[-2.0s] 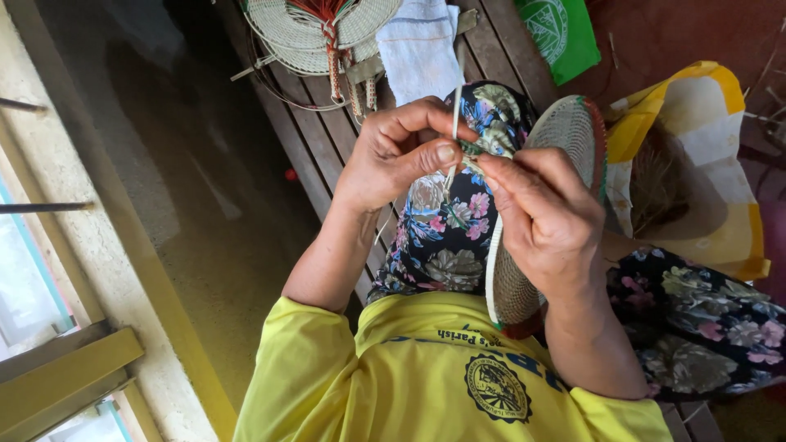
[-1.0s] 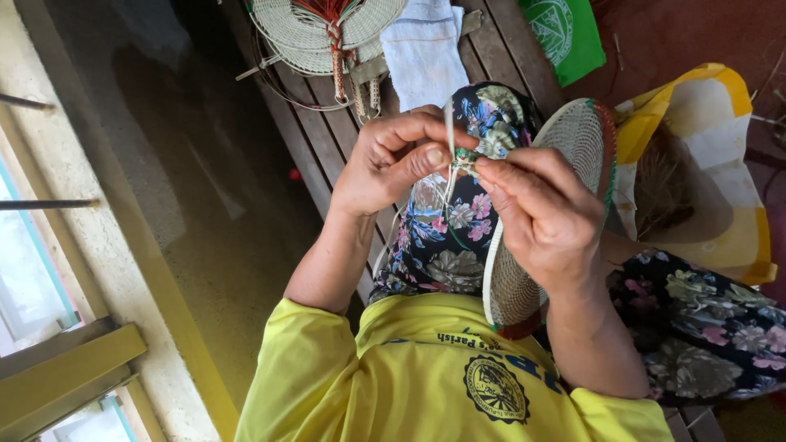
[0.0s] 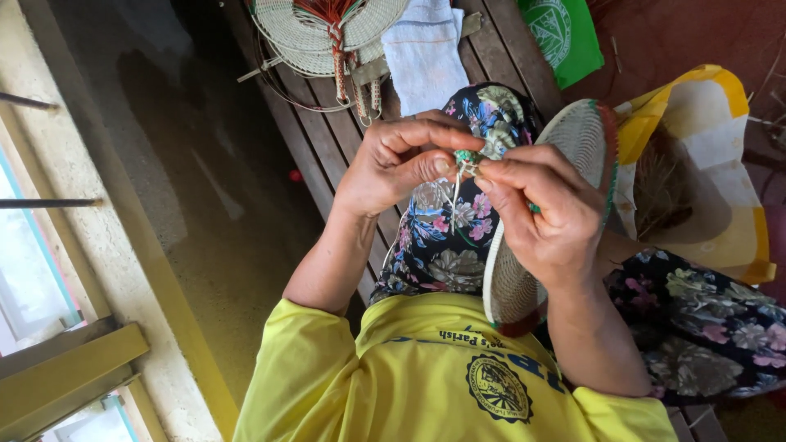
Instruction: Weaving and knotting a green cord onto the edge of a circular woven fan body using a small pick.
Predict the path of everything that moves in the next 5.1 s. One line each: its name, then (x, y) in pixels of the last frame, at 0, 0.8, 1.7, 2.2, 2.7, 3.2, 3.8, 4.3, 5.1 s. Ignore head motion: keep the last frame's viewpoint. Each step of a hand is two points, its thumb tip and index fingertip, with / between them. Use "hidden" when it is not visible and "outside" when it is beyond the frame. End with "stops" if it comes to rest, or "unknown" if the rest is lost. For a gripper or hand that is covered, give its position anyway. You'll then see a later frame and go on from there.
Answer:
round woven fan with red and green rim and corded handle: (562, 184) (551, 200) (532, 208) (534, 205) (530, 205) (525, 210) (525, 215) (536, 206) (515, 165)
left hand: (450, 162)/(475, 143) (421, 149)/(439, 175) (438, 193)/(444, 183) (436, 159)/(445, 162) (435, 202)/(425, 160) (442, 220)/(443, 181) (431, 217)/(451, 213) (422, 194)/(416, 202) (397, 158)/(388, 159)
right hand: (485, 172)/(487, 165) (478, 184)/(488, 180) (469, 194)/(479, 190) (468, 195)/(479, 193) (463, 196)/(473, 193) (463, 203)/(476, 195) (463, 211)/(477, 203) (457, 203)/(467, 196) (434, 160)/(439, 166)

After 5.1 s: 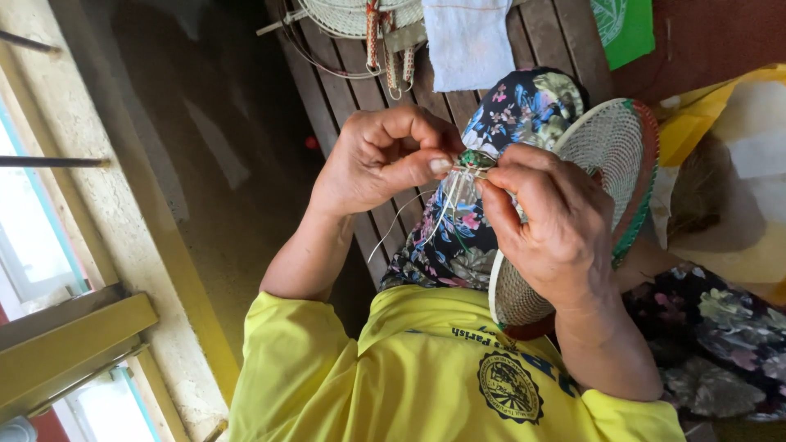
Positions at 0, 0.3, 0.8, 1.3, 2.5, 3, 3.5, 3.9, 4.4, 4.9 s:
round woven fan with red and green rim and corded handle: (587, 190) (569, 158) (553, 141) (560, 151) (567, 159) (570, 163) (570, 179) stops
left hand: (448, 164)/(435, 162) (435, 139)/(424, 141) (427, 140)/(413, 141) (429, 148)/(413, 153) (433, 158)/(417, 159) (437, 157)/(426, 158) (449, 144)/(447, 142) (447, 145)/(446, 145) stops
right hand: (487, 169)/(495, 178) (474, 143)/(480, 151) (457, 147)/(469, 151) (458, 152)/(472, 161) (467, 151)/(478, 165) (467, 154)/(480, 167) (474, 161)/(479, 161) (469, 163)/(476, 162) (468, 163)/(481, 161) (481, 164)/(479, 161)

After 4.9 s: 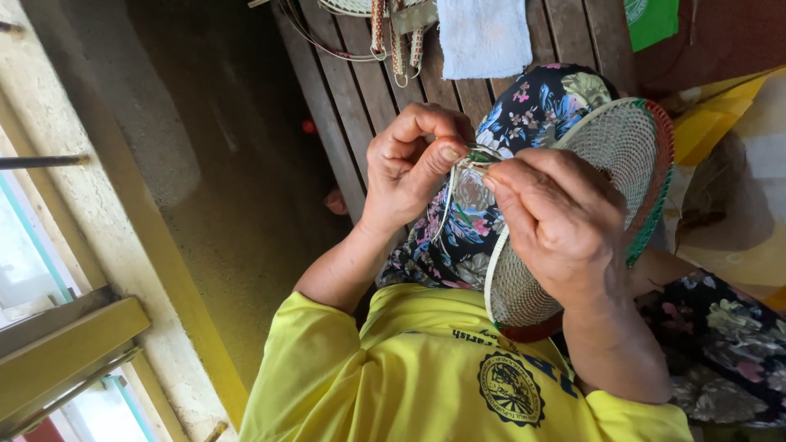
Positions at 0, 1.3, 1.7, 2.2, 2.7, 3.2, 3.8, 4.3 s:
left hand: (457, 146)/(453, 145) (435, 160)/(424, 160) (437, 158)/(422, 155) (435, 161)/(421, 160) (436, 162)/(423, 163) (438, 161)/(425, 162) (441, 164)/(433, 164) (457, 161)/(452, 153)
right hand: (495, 169)/(494, 166) (473, 164)/(477, 171) (469, 159)/(472, 171) (474, 157)/(475, 172) (473, 155)/(484, 176) (474, 152)/(485, 172) (475, 156)/(489, 171) (479, 157)/(492, 163)

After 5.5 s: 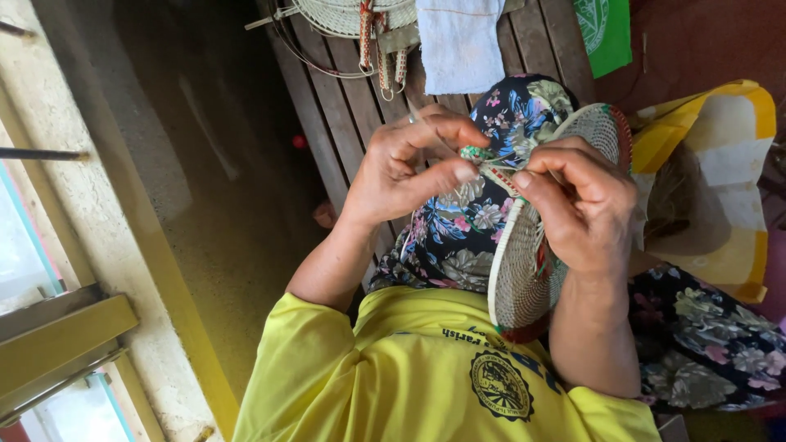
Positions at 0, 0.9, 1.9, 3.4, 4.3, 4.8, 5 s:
round woven fan with red and green rim and corded handle: (559, 209) (575, 194) (578, 197) (581, 208) (588, 210) (591, 216) (594, 214)
left hand: (474, 171)/(482, 144) (463, 140)/(472, 126) (469, 139)/(477, 126) (471, 142)/(480, 132) (476, 179)/(479, 138) (474, 169)/(483, 141) (471, 167)/(481, 141)
right hand: (522, 171)/(530, 177) (504, 166)/(493, 160) (504, 171)/(496, 158) (509, 162)/(502, 160) (496, 167)/(503, 166) (512, 174)/(505, 176) (513, 175)/(507, 178)

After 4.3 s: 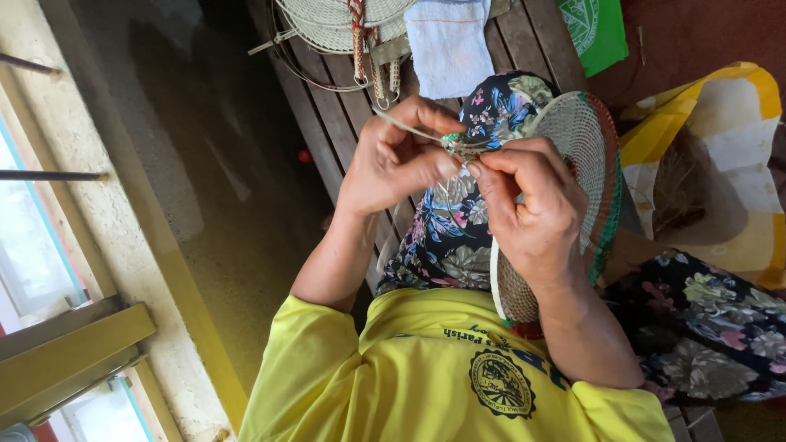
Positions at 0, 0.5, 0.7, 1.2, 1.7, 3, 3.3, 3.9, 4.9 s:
round woven fan with red and green rim and corded handle: (567, 190) (572, 197) (575, 195) (579, 202) (566, 202) (564, 195) (562, 191) (555, 184) (557, 181)
left hand: (459, 170)/(459, 132) (456, 161)/(464, 134) (454, 159)/(462, 134) (464, 178)/(466, 141) (446, 192)/(457, 185) (426, 192)/(428, 179) (422, 175)/(410, 181) (403, 171)/(395, 170) (409, 166)/(402, 172)
right hand: (475, 155)/(481, 155) (493, 163)/(485, 164) (492, 163)/(488, 166) (488, 159)/(494, 161) (472, 175)/(476, 181) (454, 184)/(451, 174) (449, 173)/(459, 167) (443, 165)/(452, 165) (445, 158)/(457, 165)

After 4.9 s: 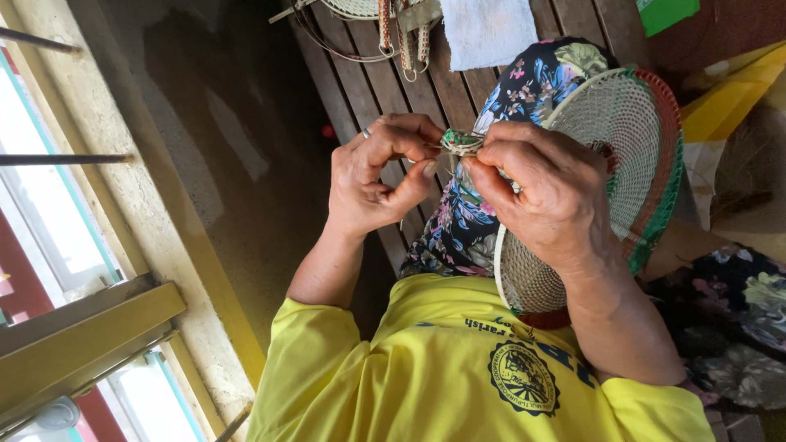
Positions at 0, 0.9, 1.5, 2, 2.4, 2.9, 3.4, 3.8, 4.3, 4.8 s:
round woven fan with red and green rim and corded handle: (601, 179) (603, 179) (605, 179) (608, 181) (628, 190) (738, 249) outside outside outside outside
small metal pick: hidden hidden hidden hidden (492, 178) (580, 218) (693, 269) outside outside outside
left hand: (431, 158)/(423, 163) (429, 157)/(422, 161) (437, 147)/(427, 146) (443, 156)/(436, 149) (481, 152)/(472, 134) (688, 181)/(740, 139) outside outside outside outside
right hand: (472, 147)/(484, 157) (471, 144)/(486, 159) (470, 144)/(480, 155) (464, 152)/(475, 145) (509, 147)/(500, 165) (716, 193)/(715, 212) outside outside outside outside

